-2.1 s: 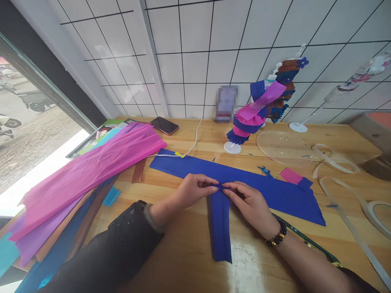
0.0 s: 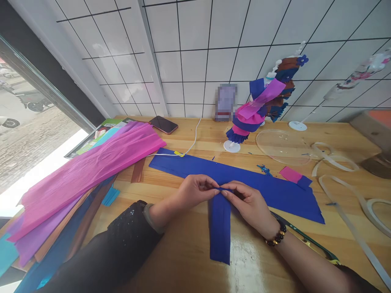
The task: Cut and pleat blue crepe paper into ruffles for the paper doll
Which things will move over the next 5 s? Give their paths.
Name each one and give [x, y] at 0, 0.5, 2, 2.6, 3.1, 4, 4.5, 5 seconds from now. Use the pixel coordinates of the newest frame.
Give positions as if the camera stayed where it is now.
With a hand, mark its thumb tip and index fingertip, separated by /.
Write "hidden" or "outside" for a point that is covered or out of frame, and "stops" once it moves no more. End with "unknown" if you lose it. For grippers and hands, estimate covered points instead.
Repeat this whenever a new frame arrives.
narrow blue crepe paper strip: [221, 221] [220, 218] [218, 214] [223, 217] [221, 216] [220, 217] [218, 215] [217, 215]
left hand: [220, 192]/[219, 189] [220, 191]/[219, 184] [214, 186]/[218, 185] [219, 193]/[219, 185] [218, 193]/[220, 190] [219, 188]/[216, 183] [217, 185]/[216, 184] [218, 191]/[218, 186]

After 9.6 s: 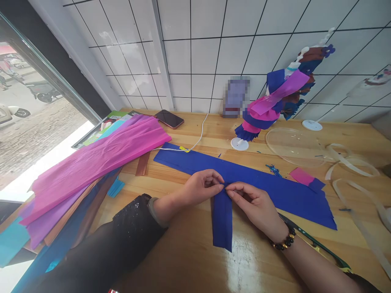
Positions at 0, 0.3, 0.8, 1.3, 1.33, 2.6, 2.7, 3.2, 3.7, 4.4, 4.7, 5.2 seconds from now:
narrow blue crepe paper strip: [222, 212] [224, 211] [225, 206] [224, 206] [223, 206] [221, 203] [221, 203] [220, 203] [222, 203] [223, 203] stops
right hand: [230, 193]/[226, 191] [231, 191]/[229, 187] [234, 193]/[232, 179] [234, 190]/[230, 183] [234, 190]/[229, 184] [231, 190]/[227, 184] [232, 190]/[227, 185] [231, 191]/[227, 184] [232, 190]/[229, 187] stops

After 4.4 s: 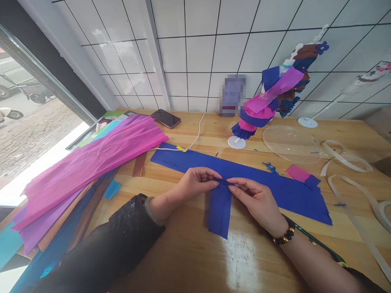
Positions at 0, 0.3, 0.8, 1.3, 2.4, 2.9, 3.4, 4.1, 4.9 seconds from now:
narrow blue crepe paper strip: [221, 202] [222, 201] [223, 202] [219, 203] [219, 203] [224, 204] [224, 201] [215, 196] [212, 196]
left hand: [220, 185]/[222, 179] [219, 184]/[222, 180] [218, 181]/[223, 181] [222, 188]/[223, 183] [222, 189]/[222, 189] [224, 191]/[227, 186] [223, 189]/[223, 170] [218, 193]/[225, 168] [209, 198]/[225, 187]
right hand: [231, 188]/[227, 183] [232, 188]/[227, 182] [231, 186]/[228, 184] [229, 187]/[228, 185] [230, 190]/[228, 183] [231, 185]/[227, 183] [230, 186]/[227, 180] [238, 181]/[236, 171] [245, 176]/[244, 170]

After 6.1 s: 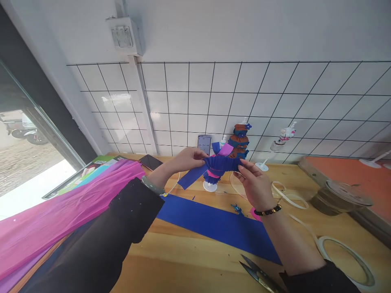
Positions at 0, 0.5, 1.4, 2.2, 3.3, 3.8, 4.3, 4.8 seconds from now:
narrow blue crepe paper strip: [211, 164] [211, 161] [211, 160] [196, 214] [172, 281] [178, 242] [179, 241] [194, 235]
left hand: [204, 164]/[212, 162] [205, 159]/[211, 159] [204, 158]/[211, 157] [191, 211]/[199, 204] [194, 267]/[203, 250] [194, 217]/[197, 212] [183, 204]/[183, 196] [183, 203]/[186, 196]
right hand: [241, 167]/[242, 162] [240, 164]/[240, 159] [239, 163]/[240, 159] [235, 209]/[233, 200] [205, 262]/[202, 249] [184, 249]/[187, 239] [179, 245]/[179, 239] [199, 242]/[197, 233]

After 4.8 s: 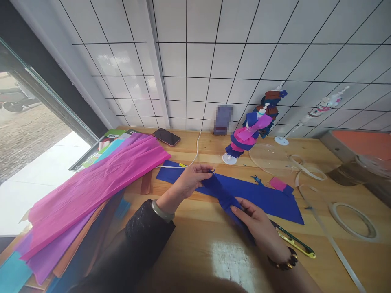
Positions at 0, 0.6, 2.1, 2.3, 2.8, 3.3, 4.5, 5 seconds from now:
narrow blue crepe paper strip: [227, 201] [239, 200] [252, 206] [253, 203] [262, 213] [252, 221] [233, 213] [220, 184]
left hand: [214, 175]/[213, 169] [211, 175]/[213, 173] [208, 172]/[206, 169] [206, 170]/[205, 167] [206, 172]/[205, 168] [236, 220]/[245, 196] [238, 210]/[245, 205] [225, 179]/[229, 174]
right hand: [232, 207]/[226, 200] [245, 208]/[240, 201] [266, 216]/[264, 217] [273, 215]/[271, 215] [271, 217]/[268, 216] [255, 228]/[245, 216] [251, 198]/[242, 185] [241, 188]/[238, 179]

